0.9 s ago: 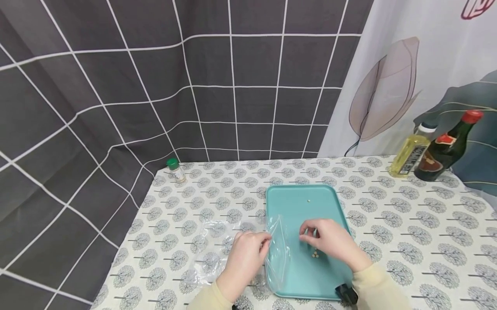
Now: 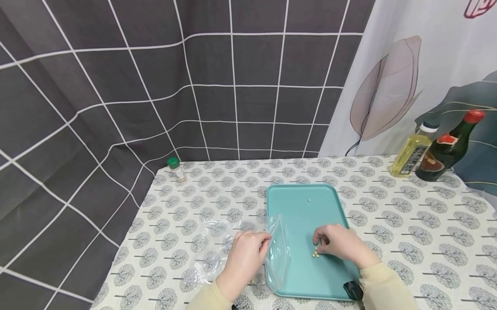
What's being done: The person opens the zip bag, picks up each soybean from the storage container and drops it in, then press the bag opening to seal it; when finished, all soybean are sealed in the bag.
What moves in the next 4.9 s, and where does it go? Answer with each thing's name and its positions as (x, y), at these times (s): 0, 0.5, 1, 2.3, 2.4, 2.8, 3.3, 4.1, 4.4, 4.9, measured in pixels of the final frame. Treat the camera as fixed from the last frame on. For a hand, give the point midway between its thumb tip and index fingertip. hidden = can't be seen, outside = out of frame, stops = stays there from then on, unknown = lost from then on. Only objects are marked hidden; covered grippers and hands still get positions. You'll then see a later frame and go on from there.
soybean: (316, 250) (315, 249) (310, 241) (284, 246) (284, 246) hidden hidden hidden hidden hidden
right hand: (320, 252) (321, 253) (314, 243) (287, 250) (288, 249) (295, 243) (308, 242) (322, 262) (321, 260) (318, 254)

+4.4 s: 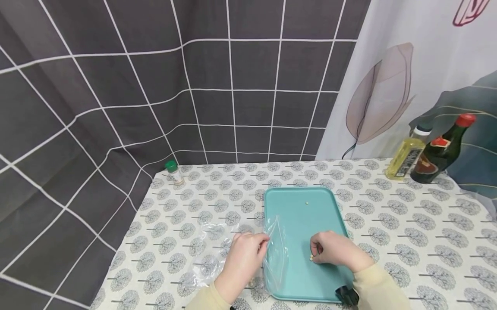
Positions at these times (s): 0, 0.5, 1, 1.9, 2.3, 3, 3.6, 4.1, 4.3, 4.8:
soybean: (314, 259) (310, 253) (300, 243) hidden hidden hidden hidden hidden hidden hidden
soybean: (312, 256) (312, 256) (312, 256) (312, 256) (312, 256) (312, 256) (311, 255) (307, 248) (306, 239) (293, 243)
right hand: (319, 262) (316, 256) (303, 245) (289, 243) (301, 237) (314, 248) (314, 260) (311, 251) (310, 243) (296, 245)

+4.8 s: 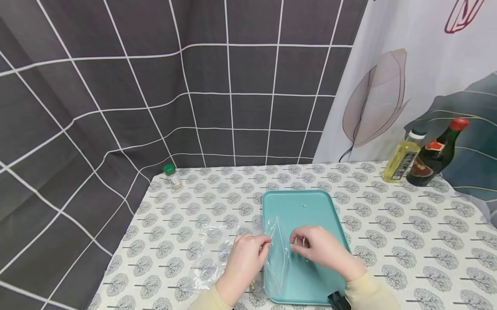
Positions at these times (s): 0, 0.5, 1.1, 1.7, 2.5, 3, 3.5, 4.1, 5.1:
soybean: (308, 260) (308, 260) (308, 260) (308, 260) (308, 260) (305, 260) (292, 250) (284, 249) hidden
right hand: (294, 248) (285, 253) (291, 249) (303, 244) (311, 264) (310, 261) (296, 253) (288, 252) (298, 235)

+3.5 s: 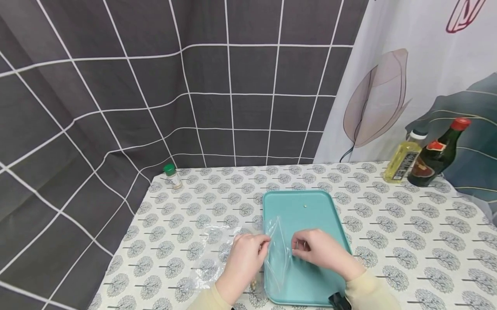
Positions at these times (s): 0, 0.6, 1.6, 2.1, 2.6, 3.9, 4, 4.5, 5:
soybean: (304, 206) (304, 206) (304, 206) (304, 206) (304, 206) (304, 208) (303, 209) (296, 218) (284, 238)
right hand: (296, 254) (288, 253) (299, 235) (306, 216) (309, 208) (309, 211) (308, 211) (301, 221) (290, 242)

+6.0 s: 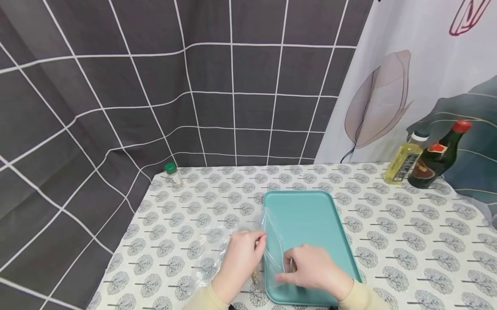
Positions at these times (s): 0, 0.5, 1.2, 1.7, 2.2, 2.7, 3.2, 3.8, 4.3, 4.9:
clear plastic zip bag: (237, 254) (244, 245) (245, 250) (246, 257) (248, 266) (261, 290) (260, 292) (254, 288) (240, 288) (207, 285)
left hand: (269, 236) (260, 228) (278, 237) (279, 243) (278, 247) (277, 264) (254, 266) (215, 267) (180, 274) (145, 264)
right hand: (285, 279) (294, 255) (283, 239) (280, 243) (282, 248) (284, 271) (299, 273) (301, 270) (296, 271) (267, 261)

